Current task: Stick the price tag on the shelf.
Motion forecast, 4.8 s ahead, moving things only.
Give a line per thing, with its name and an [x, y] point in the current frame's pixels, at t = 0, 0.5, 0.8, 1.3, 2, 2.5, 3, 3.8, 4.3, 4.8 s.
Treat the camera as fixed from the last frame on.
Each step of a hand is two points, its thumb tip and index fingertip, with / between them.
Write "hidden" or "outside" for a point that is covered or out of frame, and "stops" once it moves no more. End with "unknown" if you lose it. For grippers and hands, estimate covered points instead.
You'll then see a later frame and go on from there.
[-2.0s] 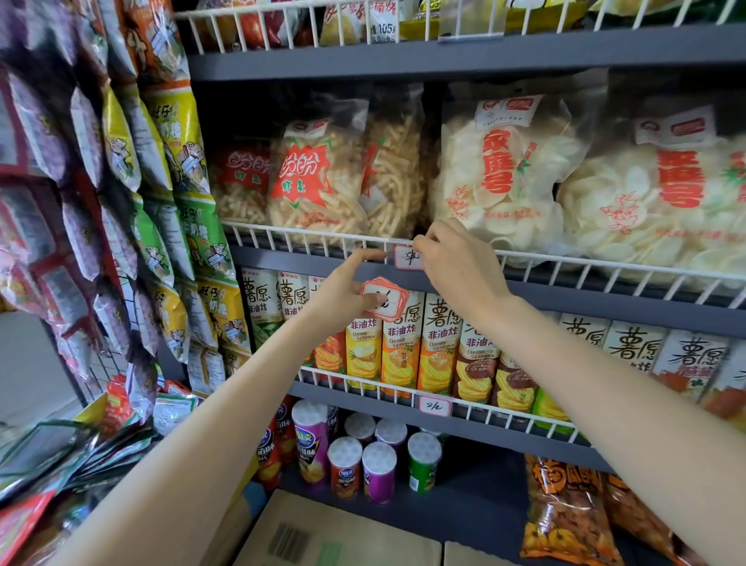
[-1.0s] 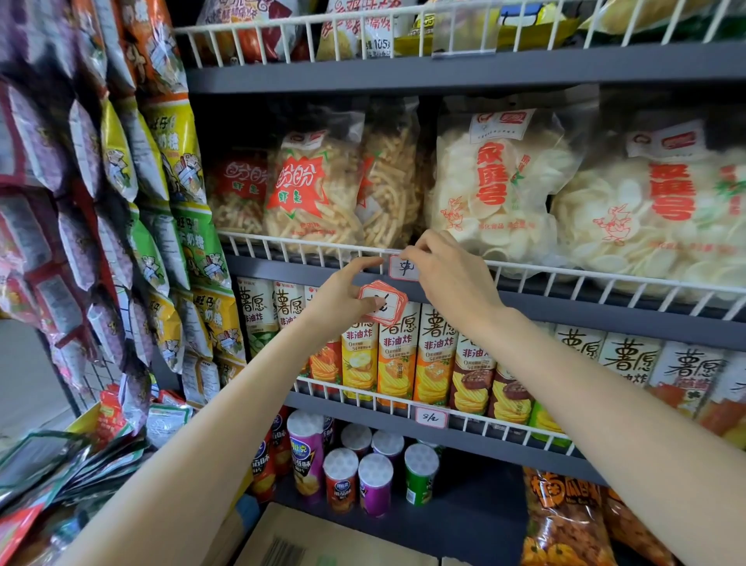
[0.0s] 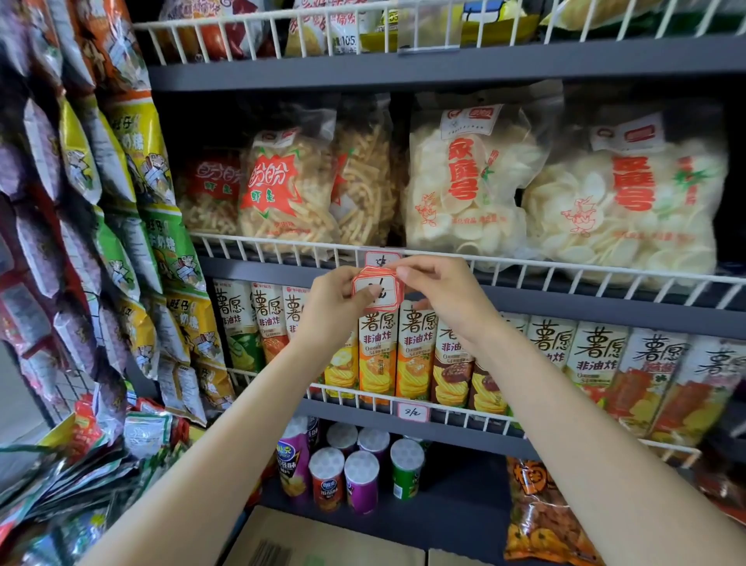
stack of red-bordered price tags: [378, 288] [439, 262] [520, 229] outside outside outside outside outside outside outside
left hand: [377, 286]/[379, 280] [441, 256]/[432, 250] [513, 226]/[493, 232] outside outside outside outside outside outside outside
right hand: [400, 267]/[382, 264] [460, 246]/[460, 239] [559, 205]/[558, 192] outside outside outside outside outside outside outside

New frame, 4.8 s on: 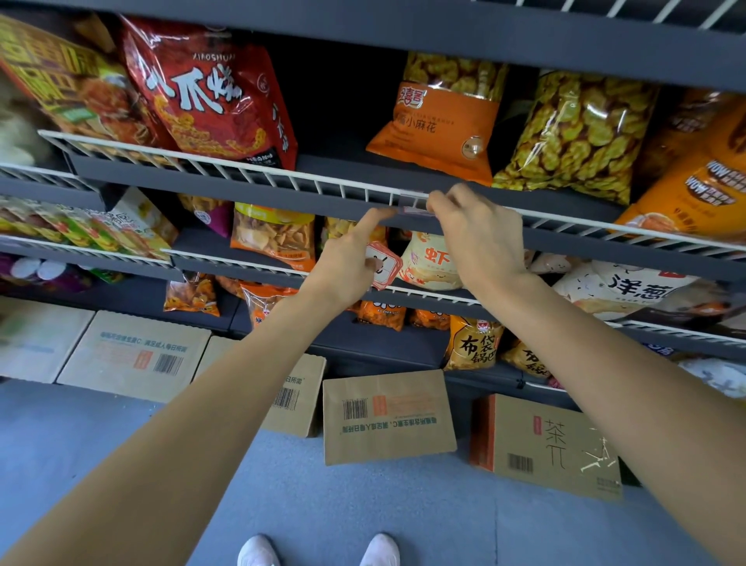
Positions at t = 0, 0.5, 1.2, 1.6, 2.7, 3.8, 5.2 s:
stack of red-bordered price tags: [382, 265] [387, 260] [381, 244] [386, 245] [575, 264] outside outside
left hand: [373, 257]/[391, 203] [380, 252]/[394, 196] [382, 237]/[370, 218] [388, 240]/[378, 223] [568, 255]/[544, 242] outside outside
right hand: [459, 237]/[445, 213] [457, 242]/[446, 215] [449, 267]/[451, 190] [419, 242]/[413, 217] [624, 252]/[618, 243] outside outside

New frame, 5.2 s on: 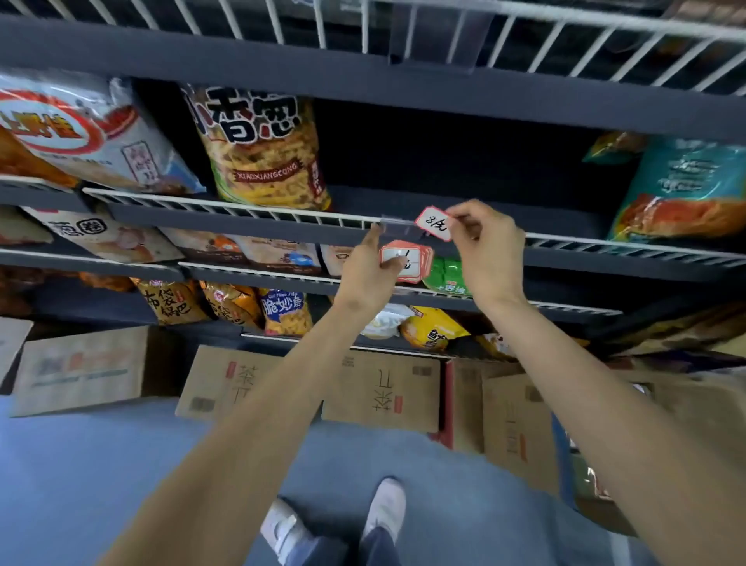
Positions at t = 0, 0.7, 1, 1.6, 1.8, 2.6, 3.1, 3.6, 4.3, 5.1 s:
stack of red-bordered price tags: [406, 261] [378, 277] [382, 276] [382, 255] [374, 264] [376, 265] [342, 200] [399, 78] [426, 84] [370, 117]
handwritten price tag marked 8: [436, 223] [395, 224] [398, 223] [403, 226] stops
handwritten price tag: hidden hidden hidden hidden hidden hidden hidden [493, 25] outside outside
left hand: [401, 253]/[379, 217] [372, 272]/[375, 225] [376, 269]/[376, 222] [361, 258]/[385, 192] [348, 264]/[385, 202] [360, 260]/[381, 203] [338, 193]/[335, 177] [394, 65]/[380, 45] [420, 71]/[380, 14] [355, 96]/[397, 19]
right hand: [452, 219]/[443, 213] [408, 226]/[408, 222] [429, 253]/[416, 231] [430, 266]/[422, 242] [433, 268]/[421, 239] [429, 266]/[416, 231] [388, 185]/[362, 186] [468, 45]/[481, 38] outside outside

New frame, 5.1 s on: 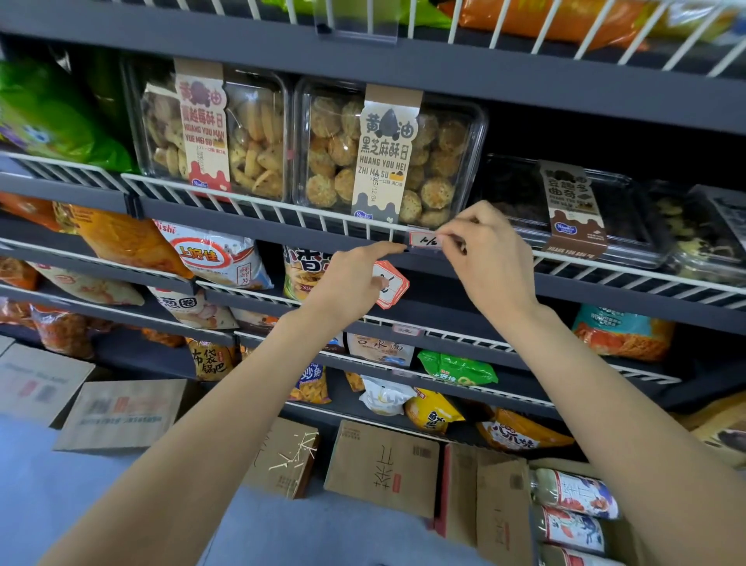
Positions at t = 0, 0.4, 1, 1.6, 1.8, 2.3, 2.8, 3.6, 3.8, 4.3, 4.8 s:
stack of red-bordered price tags: [388, 284] [387, 280] [388, 281] [387, 282] [391, 275] [382, 259] [294, 254] outside outside outside outside
left hand: [381, 275]/[406, 240] [379, 269]/[403, 237] [381, 271]/[404, 235] [379, 271]/[404, 232] [383, 264]/[401, 226] [380, 252]/[368, 234] [291, 245]/[287, 231] outside outside outside outside
right hand: [445, 231]/[441, 231] [467, 270]/[448, 254] [468, 291]/[441, 261] [467, 284]/[445, 261] [463, 281]/[442, 253] [445, 271]/[439, 250] [324, 243]/[312, 240] outside outside outside outside

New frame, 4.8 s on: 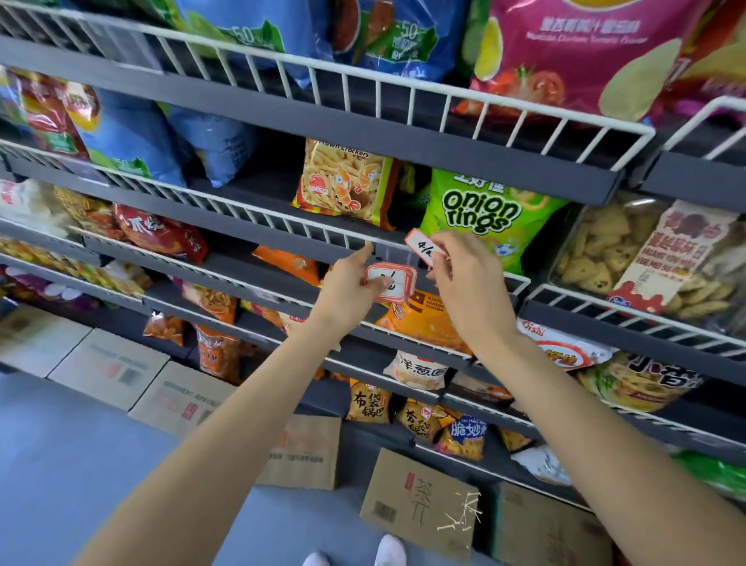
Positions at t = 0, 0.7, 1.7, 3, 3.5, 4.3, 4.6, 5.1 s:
stack of red-bordered price tags: [389, 282] [368, 299] [366, 299] [231, 261] outside [66, 195] [62, 189] [41, 203]
handwritten price tag marked 4: [424, 246] [392, 248] [390, 255] [396, 256] [396, 256] hidden hidden hidden
handwritten price tag marked 5: hidden hidden hidden hidden hidden [60, 150] [62, 149] [68, 168]
left hand: [387, 274]/[366, 238] [369, 290]/[373, 247] [364, 292]/[371, 244] [227, 253]/[220, 248] outside [54, 185]/[60, 162] [50, 179]/[63, 158] [34, 195]/[54, 162]
right hand: [438, 248]/[431, 240] [434, 271]/[413, 242] [424, 284]/[412, 262] [262, 255]/[244, 247] [13, 234]/[17, 232] [65, 152]/[69, 161] [63, 145]/[76, 153] [80, 169]/[84, 163]

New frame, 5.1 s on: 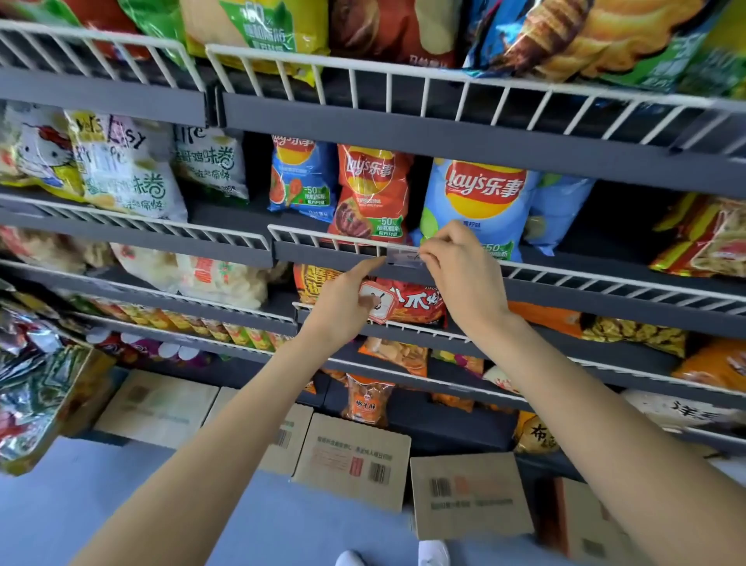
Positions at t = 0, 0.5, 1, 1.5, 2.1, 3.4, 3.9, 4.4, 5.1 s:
stack of red-bordered price tags: [377, 301] [377, 301] [381, 294] [372, 264] [282, 273] outside [5, 226] outside outside
handwritten price tag marked 5: hidden hidden hidden hidden hidden [1, 192] outside outside outside
left hand: [371, 293]/[382, 249] [379, 294]/[384, 248] [380, 286]/[384, 243] [366, 255]/[369, 231] [283, 263]/[279, 255] outside outside outside outside
right hand: [429, 257]/[425, 247] [447, 290]/[429, 267] [452, 295]/[434, 272] [430, 278]/[421, 259] [306, 254]/[291, 249] [18, 189]/[4, 182] outside outside [36, 234]/[9, 213]

